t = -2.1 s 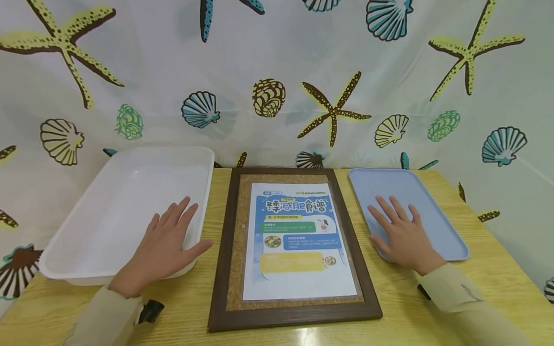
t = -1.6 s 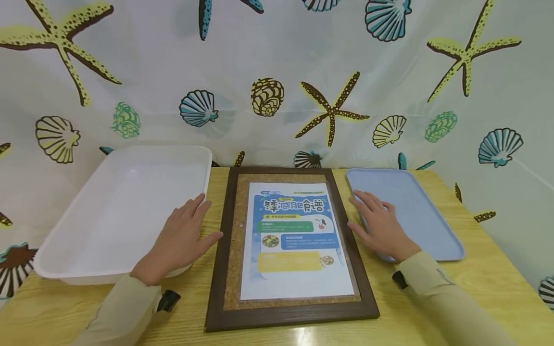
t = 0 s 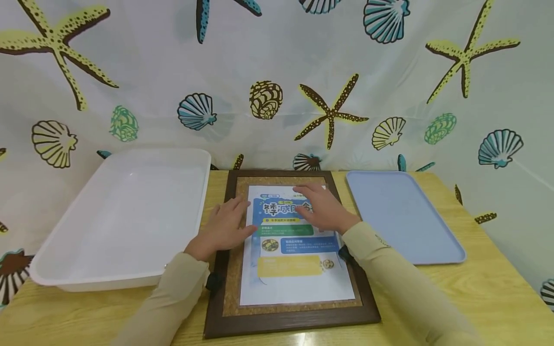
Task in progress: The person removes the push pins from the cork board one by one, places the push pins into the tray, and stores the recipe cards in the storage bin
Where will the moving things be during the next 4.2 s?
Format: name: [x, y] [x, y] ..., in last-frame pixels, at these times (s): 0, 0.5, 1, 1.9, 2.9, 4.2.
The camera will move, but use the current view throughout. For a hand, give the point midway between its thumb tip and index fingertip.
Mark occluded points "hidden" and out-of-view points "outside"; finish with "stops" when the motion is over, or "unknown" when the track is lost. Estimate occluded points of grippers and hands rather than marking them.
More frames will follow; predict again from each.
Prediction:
right hand: [278, 196] [265, 195] [258, 195] [252, 194] stops

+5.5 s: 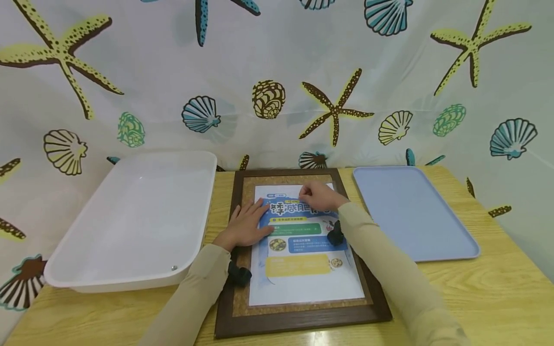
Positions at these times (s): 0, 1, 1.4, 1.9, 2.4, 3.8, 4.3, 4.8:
laminated recipe card: [301, 238] [301, 238] [301, 238] [301, 238] [301, 238] [301, 236] [301, 232] [299, 225]
small push pin: [300, 198] [371, 202] [381, 205] hidden hidden hidden hidden hidden
right hand: [284, 196] [347, 201] [356, 201] [347, 200] [330, 203] [318, 201] [318, 201] [319, 196]

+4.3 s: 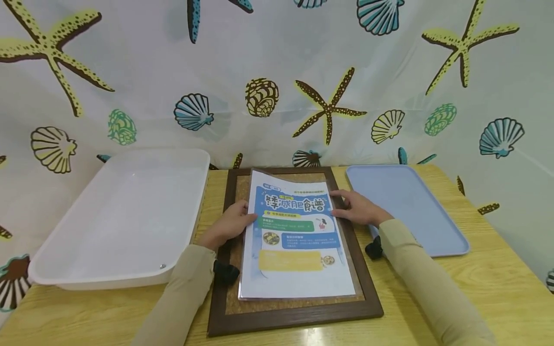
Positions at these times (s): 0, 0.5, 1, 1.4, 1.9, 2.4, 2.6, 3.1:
laminated recipe card: [294, 230] [292, 223] [294, 216] [293, 215] [288, 213] [270, 205] [255, 200] [208, 199]
left hand: [244, 208] [242, 201] [240, 196] [240, 194] [234, 193] [213, 188] [198, 185] [156, 185]
right hand: [311, 199] [313, 194] [314, 198] [316, 203] [309, 198] [294, 189] [283, 185] [245, 183]

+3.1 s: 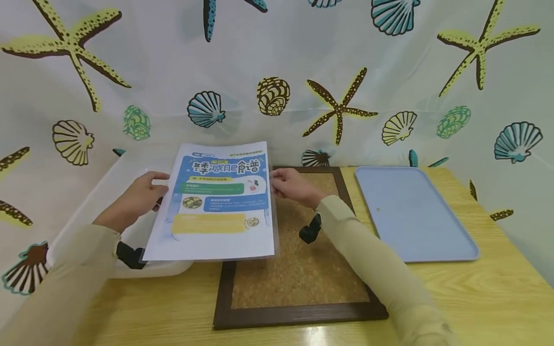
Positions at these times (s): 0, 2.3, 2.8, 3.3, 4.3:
laminated recipe card: [217, 195] [144, 206] stops
left hand: [167, 180] [89, 174] unknown
right hand: [254, 181] [205, 175] [206, 177] [238, 176] [304, 177]

